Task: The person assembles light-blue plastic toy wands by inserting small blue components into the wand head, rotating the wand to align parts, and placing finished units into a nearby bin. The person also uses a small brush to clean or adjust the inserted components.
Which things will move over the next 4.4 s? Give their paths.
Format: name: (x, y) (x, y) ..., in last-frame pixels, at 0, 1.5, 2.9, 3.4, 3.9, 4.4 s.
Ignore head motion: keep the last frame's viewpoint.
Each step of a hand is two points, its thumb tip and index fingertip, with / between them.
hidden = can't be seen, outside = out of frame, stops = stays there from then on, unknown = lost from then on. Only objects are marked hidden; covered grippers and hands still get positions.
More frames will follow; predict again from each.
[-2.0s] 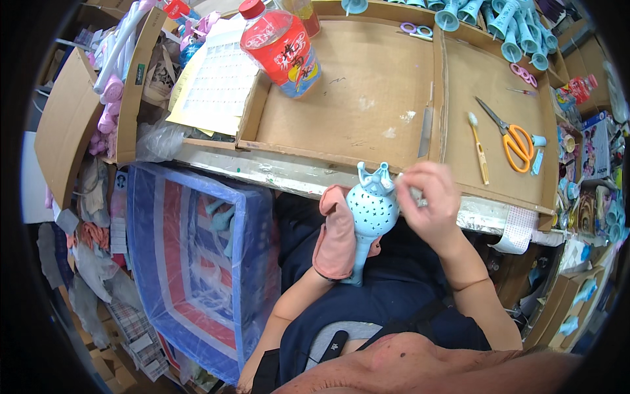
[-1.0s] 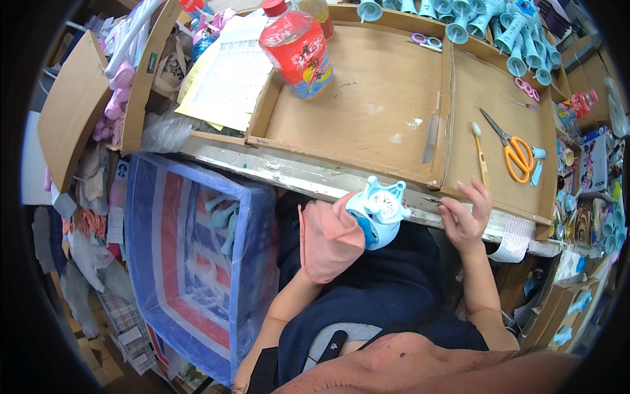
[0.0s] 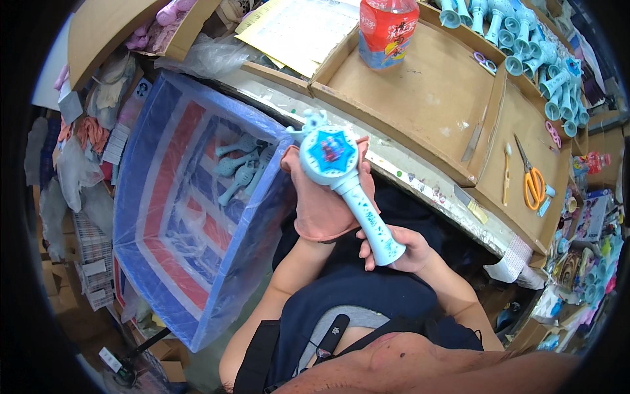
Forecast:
light-blue toy wand: (346, 183) (364, 194) hidden hidden hidden hidden
pink cloth: (323, 202) (314, 200) (311, 201) (303, 201) (294, 210) (215, 211)
red-labelled plastic bottle: (387, 30) (387, 30) (387, 23) (370, 76) (346, 79) (392, 27)
left hand: (359, 164)/(341, 142) (370, 199)/(365, 169) (335, 185)/(328, 183) (326, 189)/(322, 182) (282, 171)/(297, 173) (187, 170)/(214, 189)
right hand: (396, 230)/(357, 230) (374, 218)/(380, 223) (376, 34)/outside (384, 94)/(353, 81) (361, 105)/(321, 117) (377, 36)/(415, 4)

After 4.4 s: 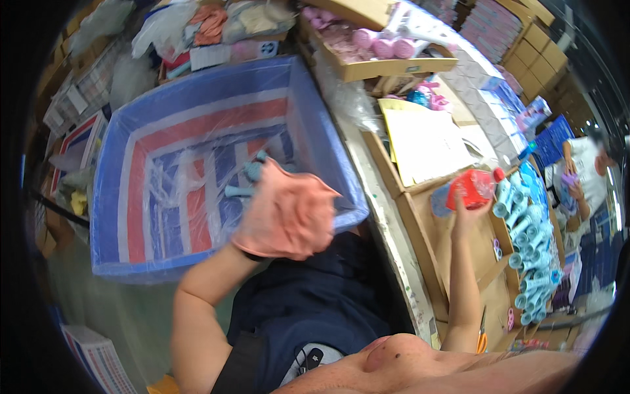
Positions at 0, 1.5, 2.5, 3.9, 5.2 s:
light-blue toy wand: (239, 191) (236, 164) (378, 288) (371, 300) (383, 292)
pink cloth: (289, 215) (190, 205) (345, 268) (346, 260) (345, 251)
left hand: (294, 163)/(310, 201) (182, 180)/(191, 183) (393, 266)/(393, 243) (377, 252)/(379, 258) (383, 238)/(381, 238)
right hand: (456, 191)/(490, 187) (278, 153)/(280, 151) (340, 307)/(348, 291) (357, 324)/(369, 316) (349, 312)/(360, 300)

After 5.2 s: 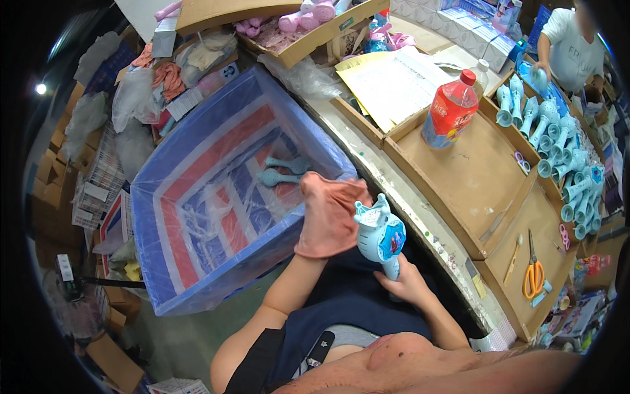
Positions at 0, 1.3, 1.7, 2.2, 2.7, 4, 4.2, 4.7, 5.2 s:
light-blue toy wand: (384, 244) (346, 223) (354, 215) (409, 224) (415, 221) (413, 224) (416, 220) (423, 220) (423, 211)
pink cloth: (330, 215) (317, 238) (327, 238) (357, 266) (362, 271) (361, 273) (362, 273) (369, 261) (366, 253)
left hand: (359, 191)/(364, 191) (327, 196)/(365, 208) (363, 219)/(368, 226) (399, 263)/(400, 266) (390, 256)/(388, 276) (401, 272)/(400, 267) (399, 287)/(403, 265) (408, 275)/(403, 273) (392, 225)/(406, 258)
right hand: (376, 275)/(386, 260) (349, 281)/(345, 266) (388, 232)/(398, 205) (448, 182)/(440, 164) (462, 180)/(440, 159) (438, 198)/(442, 183) (451, 191)/(440, 178) (463, 204)/(422, 186) (428, 211)/(416, 201)

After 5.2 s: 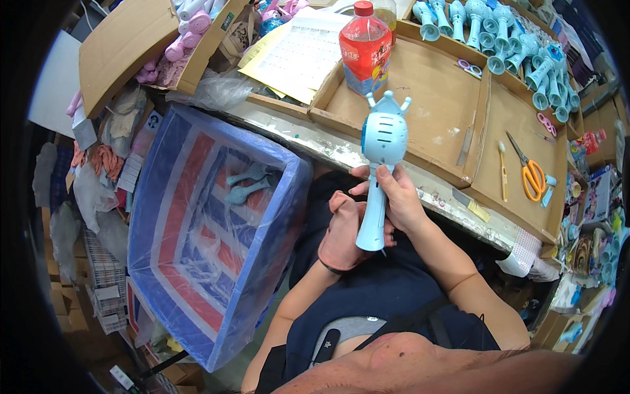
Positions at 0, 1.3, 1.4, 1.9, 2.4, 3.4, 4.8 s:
light-blue toy wand: (380, 165) (351, 228) (356, 228) (361, 209) (362, 225) (369, 225) (370, 232)
pink cloth: (344, 232) (303, 225) (309, 223) (306, 234) (312, 243) (321, 231) (314, 234)
left hand: (355, 195)/(387, 219) (298, 176)/(321, 190) (309, 172)/(330, 188) (334, 195)/(328, 177) (294, 200)/(334, 195) (319, 192)/(334, 191) (333, 202)/(339, 197)
right hand: (383, 165)/(370, 159) (358, 261)/(361, 247) (375, 258)/(367, 255) (355, 235)/(351, 218) (361, 224)/(363, 213) (380, 247)/(378, 233) (382, 243)/(377, 220)

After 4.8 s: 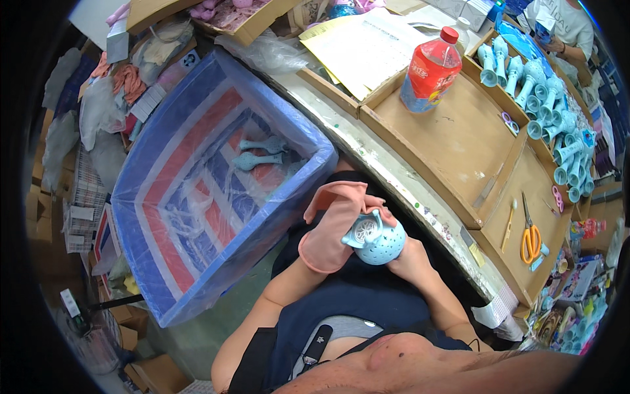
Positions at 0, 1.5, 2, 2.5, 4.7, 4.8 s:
light-blue toy wand: (379, 241) (371, 206) (361, 197) (390, 196) hidden hidden
light-blue toy wand: hidden hidden (283, 174) (283, 174) (283, 174) (267, 162)
pink cloth: (333, 227) (330, 216) (323, 214) (326, 212) (198, 205) (194, 207)
left hand: (364, 202)/(367, 199) (316, 165)/(376, 171) (314, 171)/(366, 178) (324, 179)/(345, 165) (193, 196)/(192, 203) (183, 197)/(188, 202)
right hand: (381, 255)/(383, 232) (389, 208)/(360, 226) (386, 191)/(343, 215) (444, 242)/(415, 235) (281, 157)/(265, 146) (281, 147)/(264, 135)

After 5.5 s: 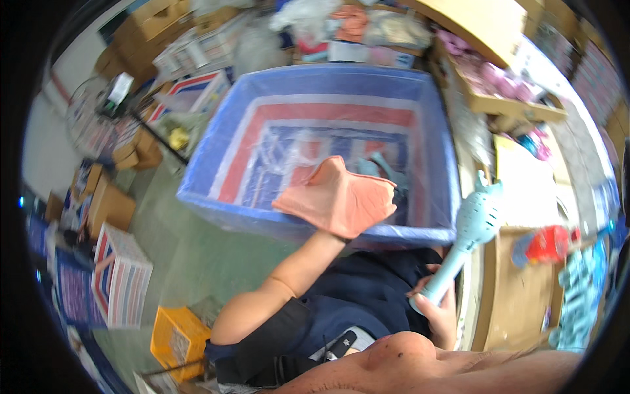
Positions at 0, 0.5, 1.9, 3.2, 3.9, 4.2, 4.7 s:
light-blue toy wand: (465, 239) (411, 275) (417, 283) (428, 269) (427, 266) (431, 269) (419, 281)
pink cloth: (337, 199) (382, 243) (396, 255) (413, 262) (404, 276) (407, 273) (399, 254)
left hand: (357, 160)/(387, 179) (418, 213)/(446, 243) (439, 264)/(449, 261) (430, 224)/(460, 263) (427, 282)/(436, 276) (428, 252)/(452, 267) (419, 213)/(447, 220)
right hand: (416, 298)/(428, 271) (376, 318)/(384, 304) (379, 322)/(383, 315) (387, 304)/(386, 305) (397, 303)/(401, 295) (397, 308)/(398, 301) (394, 318)/(409, 317)

